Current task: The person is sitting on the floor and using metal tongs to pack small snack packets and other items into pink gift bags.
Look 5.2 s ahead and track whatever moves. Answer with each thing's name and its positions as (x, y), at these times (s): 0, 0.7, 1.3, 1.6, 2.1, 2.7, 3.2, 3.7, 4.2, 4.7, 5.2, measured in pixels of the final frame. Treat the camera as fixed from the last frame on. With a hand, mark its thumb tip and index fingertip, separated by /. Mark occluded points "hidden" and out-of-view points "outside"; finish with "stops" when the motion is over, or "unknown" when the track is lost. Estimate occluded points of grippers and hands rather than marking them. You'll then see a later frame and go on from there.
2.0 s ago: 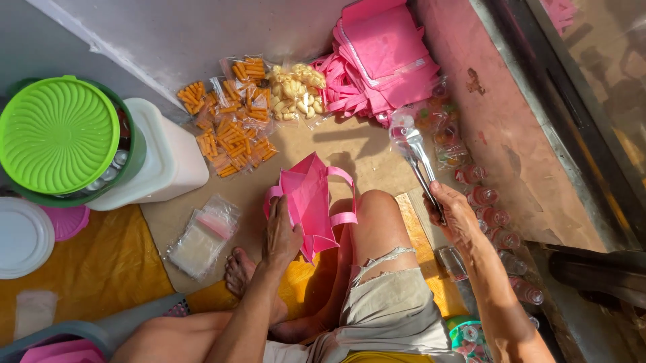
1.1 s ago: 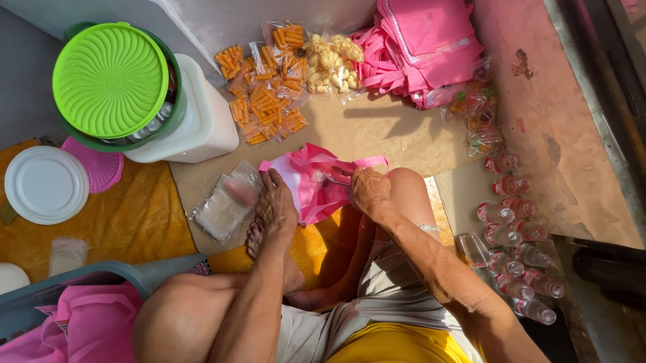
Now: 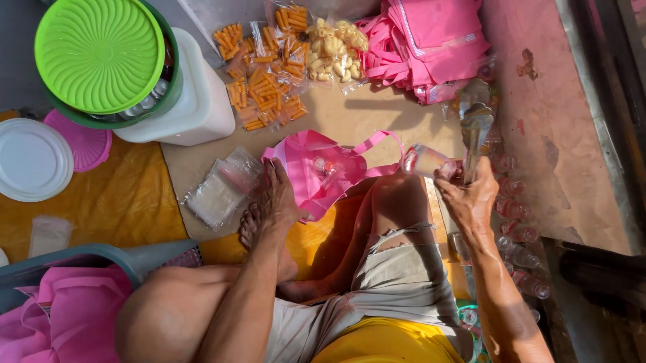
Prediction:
metal tongs: (473, 141) (337, 139) (381, 80) (372, 75) (370, 50) (347, 175) (328, 86) (315, 95) (346, 142) (335, 193) (380, 133)
pink gift bag: (318, 171) (306, 179) (316, 164) (319, 160) (315, 158) (312, 166) stops
clear plastic drink cup: (428, 162) (299, 208) hidden hidden hidden hidden hidden hidden hidden hidden hidden
packet of pale puffed snacks: hidden hidden (345, 37) (345, 37) (339, 29) (314, 171) (299, 167) (299, 167) (299, 167) (299, 167) hidden
left hand: (310, 218)/(275, 162) (280, 212)/(267, 163) (292, 206)/(276, 157) (296, 206)/(286, 160) (298, 207)/(284, 160) (293, 212)/(279, 160) (292, 213)/(282, 163) (289, 212)/(282, 163) (288, 208)/(275, 157) (294, 210)/(272, 160) (290, 201)/(277, 162)
right hand: (440, 175)/(457, 171) (349, 173)/(361, 164) (386, 94)/(385, 119) (373, 90)/(378, 95) (377, 74)/(387, 65) (375, 193)/(372, 178) (340, 99)/(345, 111) (329, 104)/(330, 112) (372, 163)/(368, 172) (359, 212)/(360, 210) (367, 160)/(376, 170)

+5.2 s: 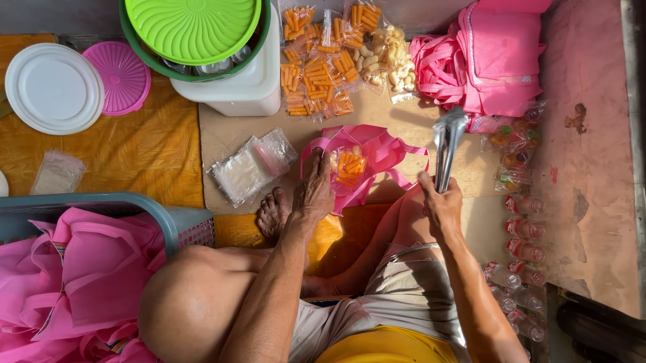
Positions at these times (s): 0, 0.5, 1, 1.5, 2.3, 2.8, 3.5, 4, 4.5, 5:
metal tongs: (446, 149) (405, 126) (375, 131) (362, 145) (449, 174) (452, 171) (525, 120) (497, 96) (485, 164) outside
pink gift bag: (358, 161) (353, 163) (336, 159) (335, 158) (159, 173) outside hidden hidden (128, 276) (128, 276)
pink gift bag: (503, 45) (503, 45) (503, 45) (503, 45) (503, 45) (503, 45) (503, 45) (502, 49) (430, 100) (412, 180)
left hand: (331, 194)/(327, 153) (334, 172)/(322, 155) (336, 172)/(340, 166) (352, 169)/(345, 169) (82, 183)/(29, 140) (49, 354)/(46, 345) (316, 209)/(299, 152) (382, 193)/(384, 151) (418, 157)/(458, 83) (437, 152)/(445, 137)
right hand: (426, 173)/(430, 184) (381, 164)/(391, 164) (348, 170)/(362, 171) (351, 184)/(353, 181) (407, 198)/(418, 201) (408, 200)/(411, 204) (526, 127)/(515, 136) (497, 102)/(493, 111) (504, 197)/(484, 204) (541, 245)/(550, 225)

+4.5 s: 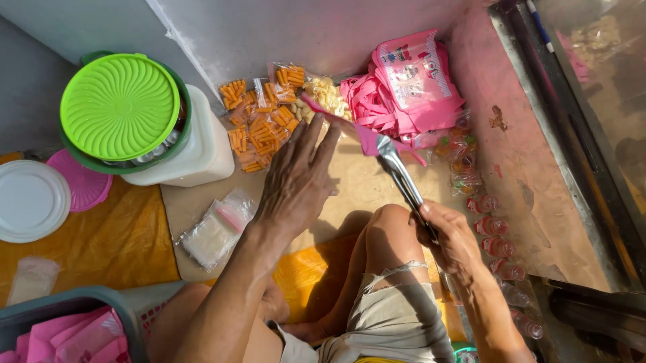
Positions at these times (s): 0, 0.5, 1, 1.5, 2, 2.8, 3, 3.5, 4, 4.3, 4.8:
metal tongs: (402, 179) (530, 200) (474, 222) (437, 214) (416, 215) (454, 201) (468, 196) (477, 206) (487, 221) (486, 221) (471, 219)
pink gift bag: (358, 131) (356, 209) (363, 212) (352, 221) (351, 231) (347, 221) (352, 214) (356, 222) (369, 220) (380, 227) (381, 227)
left hand: (329, 189)/(334, 124) (325, 185)/(328, 171) (345, 187)/(331, 181) (340, 198)/(318, 193) (356, 215)/(312, 189) (308, 216)/(305, 203) (304, 213)/(310, 201) (306, 231)/(308, 219) (308, 216)/(290, 205) (375, 219)/(362, 206) (376, 247)/(359, 233)
right hand: (424, 205)/(412, 214) (448, 243)/(452, 224) (403, 253)/(396, 239) (374, 253)/(385, 252) (358, 245)/(371, 248) (377, 214)/(385, 218) (396, 209)/(409, 214) (412, 213)/(422, 221) (424, 226)/(434, 234) (421, 227)/(432, 234) (421, 231)/(430, 236)

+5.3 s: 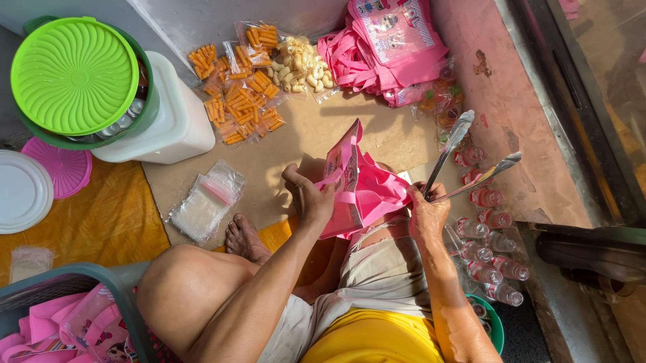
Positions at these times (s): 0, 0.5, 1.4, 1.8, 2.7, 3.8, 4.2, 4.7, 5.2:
metal tongs: (461, 164) (470, 170) (454, 174) (412, 189) (464, 163) (505, 179) (500, 186) (441, 187) (451, 235)
pink gift bag: (363, 187) (369, 182) (368, 184) (363, 190) (378, 188) (390, 192) (374, 189) (372, 192) (383, 193)
left hand: (335, 183)/(300, 165) (363, 182)/(360, 175) (404, 183)/(358, 184) (388, 198)/(374, 204) (368, 201)/(362, 197) (376, 211)/(352, 192) (391, 228)/(372, 211) (400, 198)/(370, 198) (358, 181)/(354, 162)
right hand: (409, 185)/(418, 186) (414, 186)/(424, 189) (406, 193)/(414, 193) (401, 201)/(410, 204) (429, 193)/(443, 200) (450, 199)/(465, 206) (437, 199)/(446, 207) (396, 213)/(407, 215) (408, 225)/(424, 237)

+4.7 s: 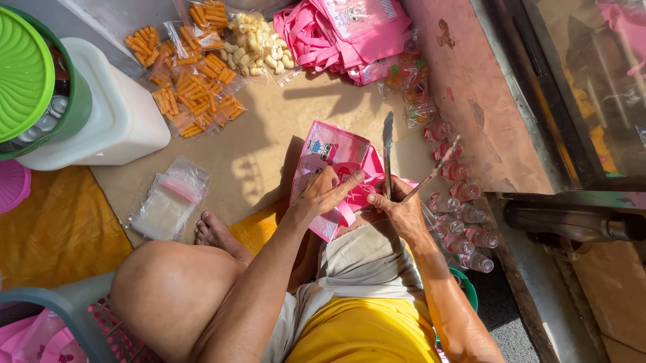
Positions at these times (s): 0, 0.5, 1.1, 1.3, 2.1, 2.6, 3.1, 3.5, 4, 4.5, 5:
metal tongs: (408, 166) (420, 214) (476, 179) (434, 150) (412, 97) (387, 109) (395, 102) (397, 89) (377, 119) (325, 145) (399, 188)
pink gift bag: (338, 176) (350, 176) (346, 170) (349, 168) (283, 157) (290, 151) (288, 152) (290, 153) (285, 158) (279, 162) (283, 157)
clear packet of jelly cups: hidden hidden hidden hidden (414, 64) (414, 64) (414, 64) (405, 67) (361, 94) (275, 174) (275, 174)
left hand: (365, 182)/(337, 184) (325, 166)/(318, 146) (328, 175)/(338, 153) (339, 189)/(343, 167) (256, 178)/(251, 153) (261, 172)/(250, 143) (269, 178)/(251, 149) (272, 179)/(255, 151) (265, 182)/(247, 153) (256, 187)/(243, 151) (266, 188)/(243, 151)
right hand: (365, 197)/(376, 197) (377, 208)/(393, 218) (412, 193)/(421, 205) (386, 183)/(399, 197) (396, 124)/(392, 142) (388, 133)/(388, 140) (391, 126)/(389, 134) (396, 109)/(394, 116) (386, 143)/(384, 145) (350, 164)/(354, 160) (415, 208)/(424, 209)

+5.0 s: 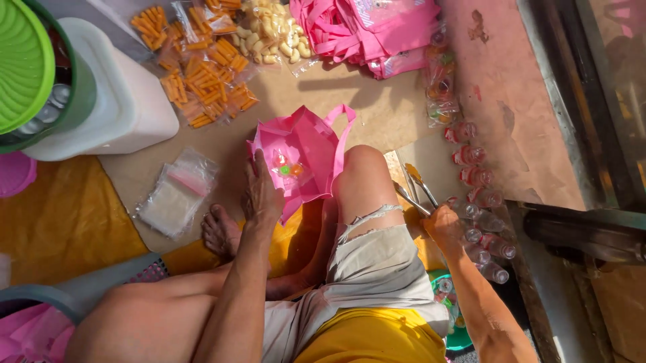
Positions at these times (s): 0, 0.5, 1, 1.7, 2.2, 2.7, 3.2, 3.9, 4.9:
metal tongs: (416, 192) (399, 123) (301, 52) (296, 36) (315, 191) (229, 15) (235, 17) (291, 190) (296, 121)
pink gift bag: (298, 159) (289, 162) (287, 174) (287, 168) (280, 172) (283, 169) (284, 170) (280, 170) (275, 170)
clear plastic drink cup: hidden (345, 156) (285, 205) (285, 205) (285, 205) hidden hidden hidden hidden
packet of pale puffed snacks: hidden (251, 15) (251, 15) (268, 13) (281, 177) (282, 188) (282, 188) hidden hidden
packet of orange snack sticks: outside outside outside outside outside outside (212, 10) (261, 168) (276, 163)
left hand: (279, 190)/(257, 151) (267, 202)/(248, 153) (268, 202)/(250, 153) (267, 190)/(244, 148) (250, 195)/(229, 152) (260, 191)/(233, 148) (260, 189)/(235, 151) (254, 195)/(239, 152) (268, 179)/(267, 179)
right hand: (431, 213)/(441, 214) (327, 161)/(359, 151) (299, 88)/(309, 112) (307, 58)/(312, 69) (340, 200)/(340, 201) (236, 37)/(265, 45) (250, 35)/(262, 49) (320, 209)/(320, 192) (288, 171)/(302, 169)

